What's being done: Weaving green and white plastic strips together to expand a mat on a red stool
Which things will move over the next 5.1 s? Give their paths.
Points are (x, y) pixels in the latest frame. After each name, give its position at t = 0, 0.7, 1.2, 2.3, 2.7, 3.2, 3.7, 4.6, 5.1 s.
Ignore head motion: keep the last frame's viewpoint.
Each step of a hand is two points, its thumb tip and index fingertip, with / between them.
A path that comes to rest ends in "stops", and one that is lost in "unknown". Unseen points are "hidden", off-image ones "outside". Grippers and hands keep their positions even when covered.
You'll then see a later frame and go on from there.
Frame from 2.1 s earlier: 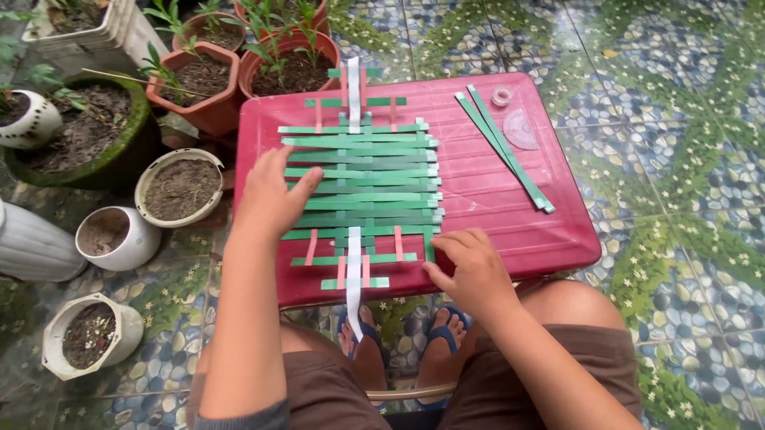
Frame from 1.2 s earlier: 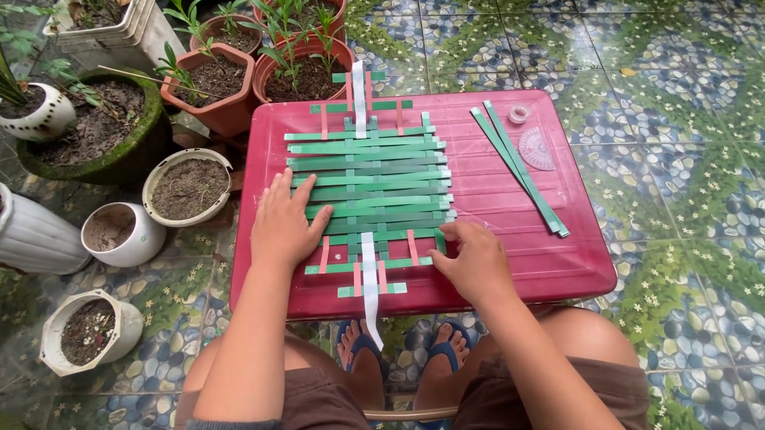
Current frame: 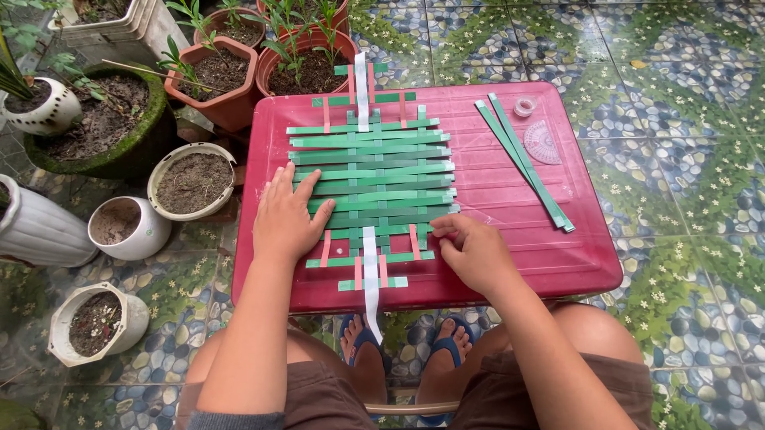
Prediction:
left hand: (331, 202)/(318, 174) (330, 201)/(317, 175) (328, 200)/(317, 175) (330, 201)/(318, 176) (330, 202)/(318, 176) (331, 201)/(319, 176) (330, 201)/(319, 176) (314, 159)/(295, 133) (342, 91)/(316, 69)
right hand: (444, 243)/(432, 228) (441, 190)/(438, 166) (429, 192)/(425, 163) (423, 213)/(419, 165) (422, 212)/(421, 167) (420, 214)/(419, 167) (420, 214)/(418, 168) (465, 252)/(445, 274) (410, 248)/(408, 257)

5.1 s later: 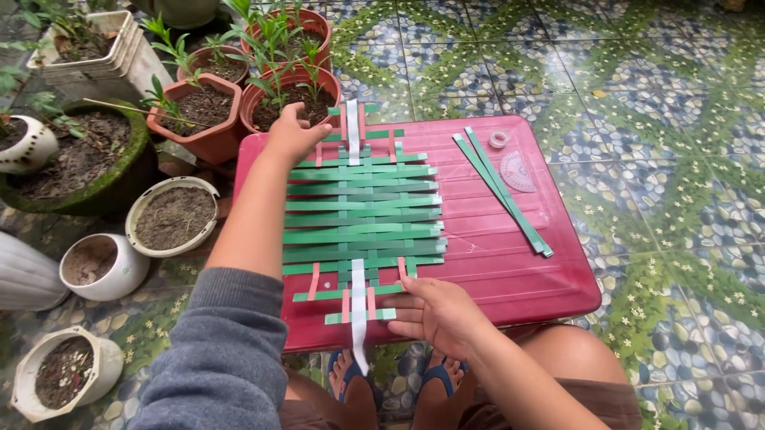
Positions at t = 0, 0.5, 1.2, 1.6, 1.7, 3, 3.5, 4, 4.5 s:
woven green plastic strip mat: (360, 215) (383, 198) (394, 193) (389, 209) (387, 210) (385, 219) (385, 216) (387, 207) (399, 207)
left hand: (328, 126)/(302, 106) (309, 128)/(312, 122) (286, 257)/(286, 250) (326, 349)/(308, 316) (326, 355)/(320, 315) (383, 183)/(340, 186) (361, 216)/(329, 186) (366, 199)/(323, 126) (396, 235)/(416, 140)
right hand: (399, 277)/(397, 285) (465, 237)/(461, 236) (552, 194)/(534, 196) (543, 212)/(527, 210) (544, 209)/(527, 206) (542, 192)/(525, 201) (540, 191)/(525, 199) (530, 199)/(524, 193) (526, 191)/(520, 194)

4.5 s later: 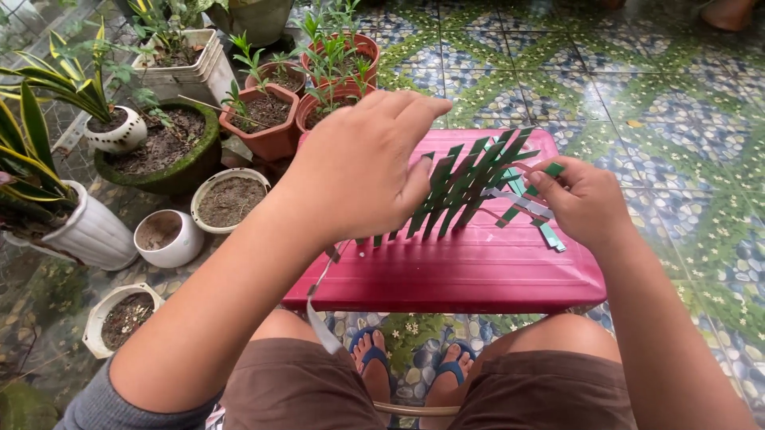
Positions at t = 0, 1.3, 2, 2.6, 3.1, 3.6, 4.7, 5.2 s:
woven green plastic strip mat: (428, 185) (419, 174) (421, 178) (422, 176) (428, 177) (423, 178) (415, 176) (423, 170)
left hand: (425, 164)/(443, 105) (388, 148)/(386, 121) (407, 129)/(395, 117) (413, 137)/(397, 119) (414, 147)/(407, 119) (429, 143)/(430, 102) (354, 248)/(334, 229) (368, 230)/(360, 223)
right hand: (533, 176)/(529, 180) (432, 133)/(430, 94) (426, 132)/(453, 126) (451, 139)/(442, 103) (464, 143)/(473, 110) (452, 138)/(465, 113) (459, 133)/(464, 124) (466, 127)/(473, 105)

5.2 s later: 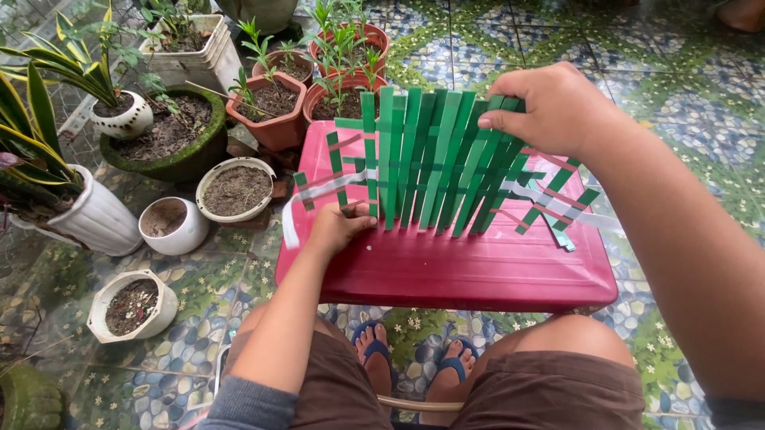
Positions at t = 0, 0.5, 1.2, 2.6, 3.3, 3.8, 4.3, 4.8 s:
left hand: (375, 223)/(368, 215) (378, 234)/(378, 243) (348, 123)/(354, 127) (369, 134)/(363, 120) (384, 125)/(381, 118) (392, 130)/(390, 117) (402, 116)/(385, 118) (401, 118)/(390, 117)
right hand: (483, 120)/(490, 97) (486, 122)/(493, 101) (551, 146)/(551, 157) (529, 138)/(540, 112) (526, 128)/(538, 131) (531, 132)/(533, 114) (517, 117)/(515, 114) (517, 118)/(518, 111)

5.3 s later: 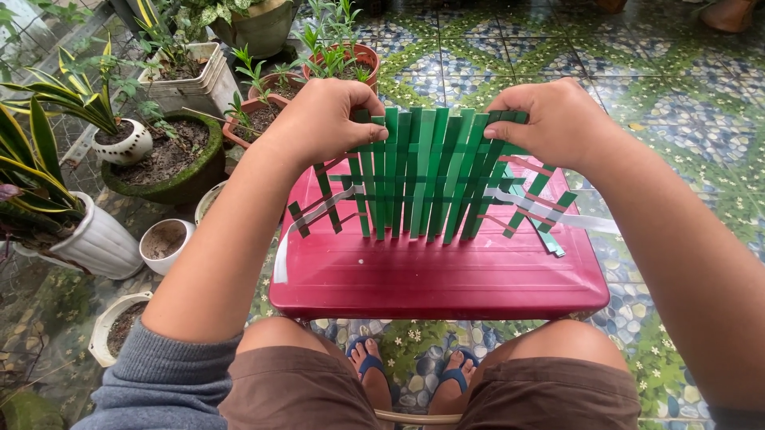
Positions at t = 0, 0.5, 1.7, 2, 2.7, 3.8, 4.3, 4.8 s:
left hand: (384, 134)/(378, 126) (383, 133)/(382, 119) (404, 124)/(397, 121) (425, 121)/(426, 107) (432, 119)/(430, 113) (357, 280)/(338, 287) (336, 231)/(316, 228) (339, 232)/(328, 213)
right hand: (490, 128)/(491, 122) (488, 129)/(492, 124) (487, 130)/(490, 126) (487, 130)/(491, 127) (488, 129)/(491, 129) (501, 144)/(501, 119) (500, 157)/(521, 158) (507, 163)/(519, 119)

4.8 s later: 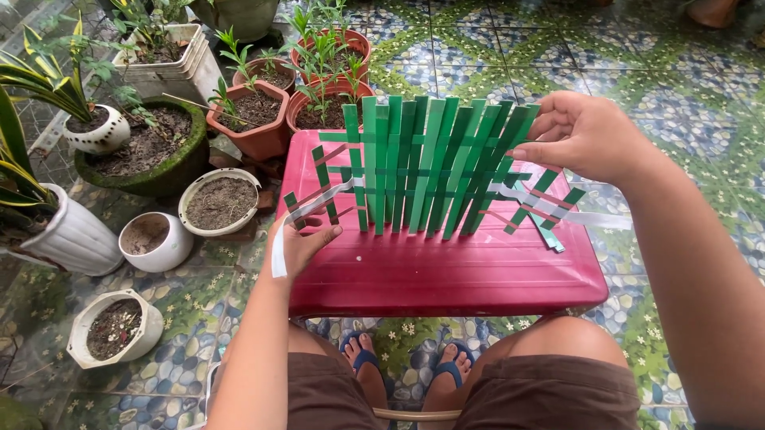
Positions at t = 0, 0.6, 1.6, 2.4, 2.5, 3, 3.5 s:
left hand: (339, 230)/(327, 210) (268, 249)/(280, 210) (48, 270)/(126, 198) (265, 174)/(271, 154) (214, 164)/(220, 149) (121, 269)/(127, 266) (246, 384)/(263, 368)
right hand: (520, 160)/(530, 114) (666, 96)/(653, 67) outside/(731, 195) (568, 232)/(571, 217) (582, 225)/(580, 221) (511, 233)/(513, 223) (456, 268)/(456, 259)

